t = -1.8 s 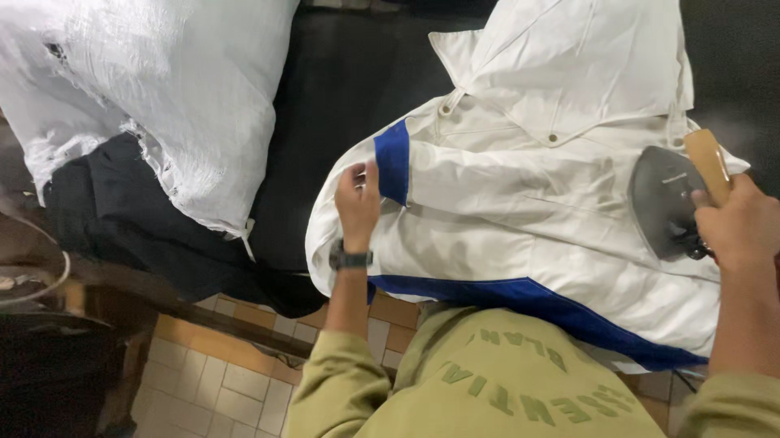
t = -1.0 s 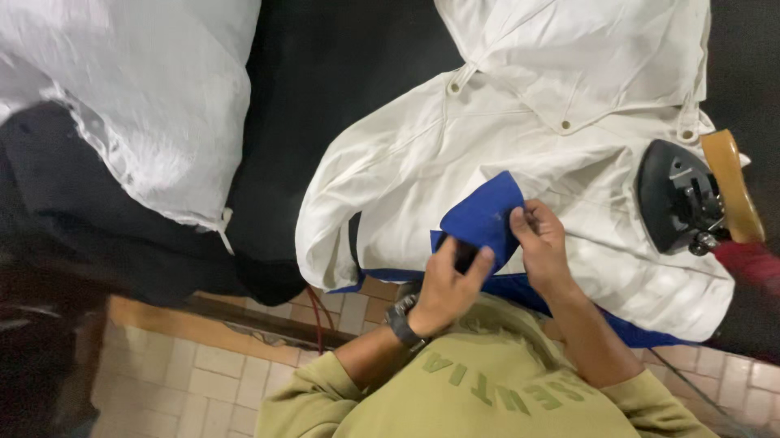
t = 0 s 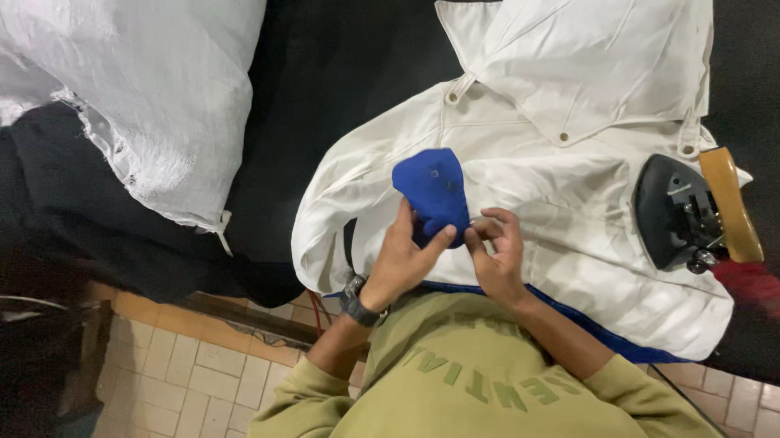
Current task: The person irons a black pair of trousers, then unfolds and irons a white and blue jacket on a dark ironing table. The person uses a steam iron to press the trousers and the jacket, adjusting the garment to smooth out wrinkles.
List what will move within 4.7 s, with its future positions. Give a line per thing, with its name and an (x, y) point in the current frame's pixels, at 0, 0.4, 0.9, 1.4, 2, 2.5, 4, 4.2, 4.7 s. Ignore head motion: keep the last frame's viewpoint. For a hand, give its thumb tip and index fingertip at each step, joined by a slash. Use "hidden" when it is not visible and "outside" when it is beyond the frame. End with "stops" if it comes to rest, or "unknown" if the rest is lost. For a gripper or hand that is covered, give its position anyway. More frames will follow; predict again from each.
steam iron with wooden handle: (691, 213) (691, 213) (691, 213) (691, 213) (691, 213) (691, 213) (677, 207) (679, 208) (618, 181)
left hand: (449, 233)/(426, 194) (410, 204)/(433, 202) (434, 206)/(460, 201) (461, 238)/(458, 234) (436, 231)/(435, 221) (350, 174)/(356, 160) (339, 149)/(342, 133) (325, 144)/(324, 140) (322, 118)/(318, 118)
right hand: (468, 235)/(482, 217) (461, 259)/(473, 237) (429, 283)/(408, 255) (494, 250)/(508, 219) (529, 234)/(538, 237) (477, 311)/(479, 304) (693, 205)/(721, 210) (695, 205)/(724, 208) (645, 193)/(651, 172)

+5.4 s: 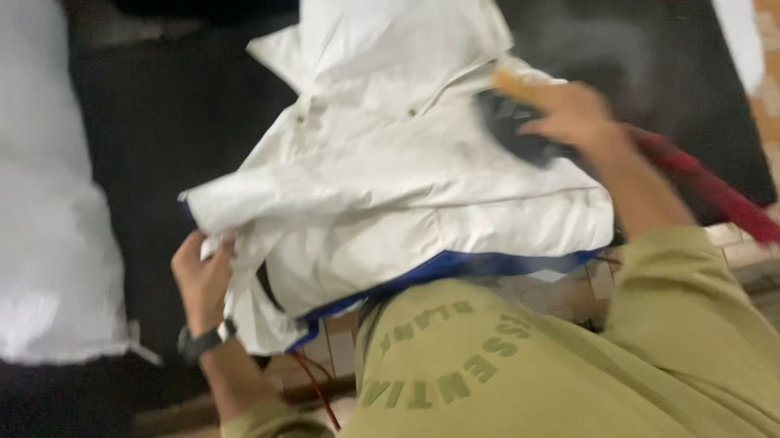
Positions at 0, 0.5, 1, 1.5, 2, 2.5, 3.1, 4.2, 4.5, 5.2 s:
white and blue hooded jacket: (420, 146) (416, 152) (405, 147) (402, 146) (383, 151) (389, 152) (395, 157) (414, 147) stops
steam iron with wooden handle: (524, 122) (491, 155) (386, 207) (390, 153) (313, 177) (228, 212) (405, 149) (557, 127) (550, 124) (548, 126)
left hand: (231, 234)/(224, 232) (214, 228)/(218, 228) (224, 243)/(228, 239) (209, 203)/(220, 191) (229, 228)/(231, 237) (227, 252)/(224, 252) (237, 250)/(225, 256) (202, 242)/(187, 244) (351, 163)/(343, 153) (380, 227)/(352, 184)
right hand: (517, 136)/(524, 99) (509, 149)/(515, 126) (427, 201)/(412, 187) (412, 145)/(418, 122) (334, 166)/(344, 146) (251, 215)/(241, 179) (422, 168)/(425, 118) (556, 134)/(575, 98) (552, 128)/(582, 100) (547, 120)/(576, 93)

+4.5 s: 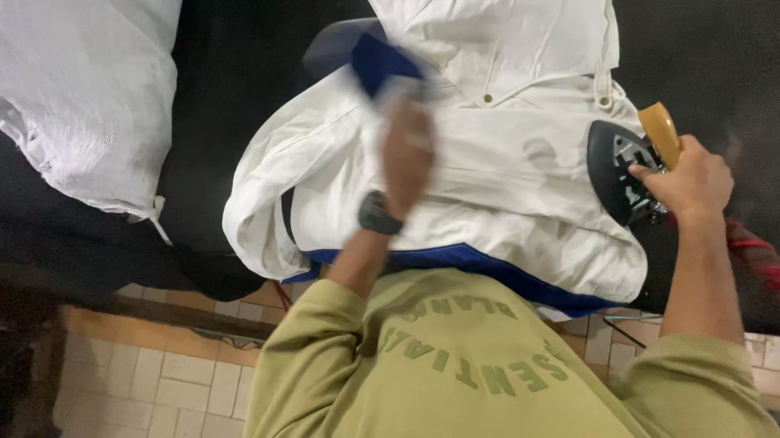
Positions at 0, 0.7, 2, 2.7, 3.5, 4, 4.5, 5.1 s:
white and blue hooded jacket: (481, 134) (484, 133) (478, 135) (479, 132) (479, 132) (479, 132) (485, 129) (468, 145)
steam iron with wooden handle: (631, 167) (647, 155) (635, 163) (413, 138) (480, 178) (695, 172) outside outside
left hand: (417, 128)/(413, 114) (418, 202)/(409, 149) (418, 188)/(412, 173) (402, 190)/(373, 167) (430, 150)/(430, 137) (284, 207)/(210, 198) (109, 188)/(51, 194) (332, 88)/(335, 83)
right hand: (630, 171)/(676, 155) (630, 160)/(674, 144) (657, 167)/(683, 171) (458, 134)/(467, 110) (509, 187)/(522, 153) (680, 186)/(733, 167) (673, 190)/(726, 178) (651, 183)/(653, 181)

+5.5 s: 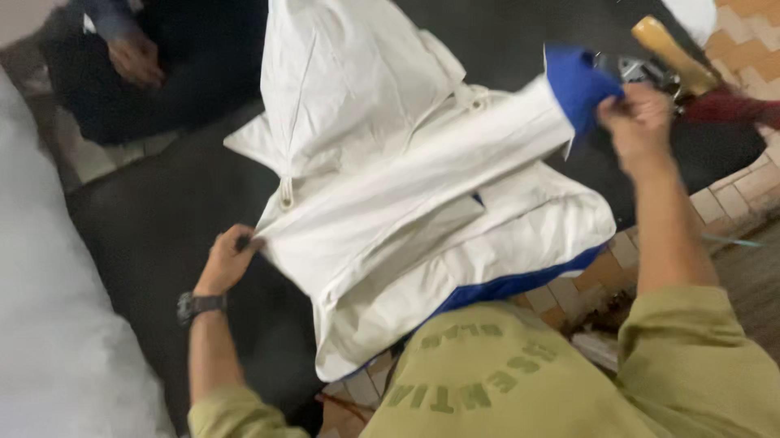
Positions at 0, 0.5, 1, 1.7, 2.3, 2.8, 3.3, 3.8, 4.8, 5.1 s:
left hand: (268, 233)/(262, 227) (269, 229)/(265, 229) (271, 226)/(265, 225) (269, 226)/(263, 226) (268, 227)/(263, 227) (267, 228)/(264, 230) (267, 228)/(263, 228) (262, 225)/(257, 225) (412, 228)/(387, 198) (428, 217)/(407, 177)
right hand: (577, 109)/(578, 117) (537, 158)/(556, 151) (625, 92)/(620, 97) (559, 120)/(570, 111) (637, 62)/(623, 62) (606, 111)/(605, 116) (653, 70)/(649, 71) (659, 82)/(649, 74) (610, 105)/(603, 94) (584, 92)/(574, 88)

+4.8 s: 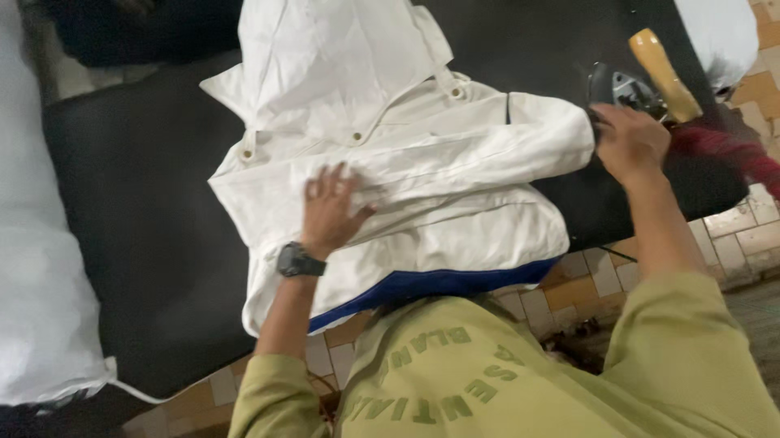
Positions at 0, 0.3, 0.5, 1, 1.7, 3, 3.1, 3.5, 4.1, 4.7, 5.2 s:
steam iron with wooden handle: (636, 89) (636, 89) (636, 89) (636, 89) (636, 89) (636, 89) (637, 94) (664, 117) (478, 150) (418, 172) (247, 191)
left hand: (373, 208)/(355, 173) (391, 199)/(378, 156) (402, 219)/(379, 159) (423, 210)/(403, 153) (484, 205)/(465, 146) (532, 179)/(534, 128) (533, 175)/(539, 122) (410, 238)/(399, 211) (335, 224)/(321, 203) (228, 174)/(218, 176) (193, 182)/(186, 190)
right hand: (597, 120)/(593, 107) (572, 101)/(563, 95) (569, 122)/(564, 104) (576, 134)/(574, 107) (543, 161)/(562, 170) (621, 102)/(648, 74) (645, 103)/(675, 72) (669, 108)/(688, 103) (479, 134)/(484, 119) (436, 158)/(441, 148) (277, 177)/(258, 161)

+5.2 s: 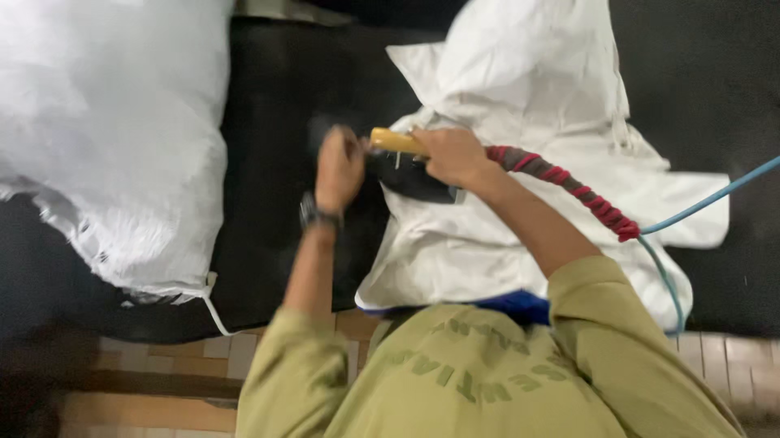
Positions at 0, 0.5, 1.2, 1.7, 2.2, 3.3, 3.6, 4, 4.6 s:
white and blue hooded jacket: (518, 176) (521, 176) (516, 186) (513, 186) (511, 190) (470, 180) (495, 183) (500, 186) (503, 185)
steam iron with wooden handle: (412, 164) (417, 197) (551, 201) (581, 202) (424, 241) outside stops
left hand: (367, 138)/(357, 143) (356, 250)/(350, 246) (389, 208)/(389, 187) (383, 141)/(372, 139) (376, 142)/(367, 144) (505, 213)/(500, 180) (562, 231)/(560, 194) (414, 160)/(413, 162) (428, 180)/(405, 164)
right hand: (430, 161)/(418, 140) (428, 186)/(419, 172) (572, 201)/(570, 181) (589, 197)/(601, 189) (428, 245)/(417, 235) (660, 243)/(688, 249) (685, 219)/(721, 218) (551, 252)/(546, 229) (670, 188)/(727, 170)

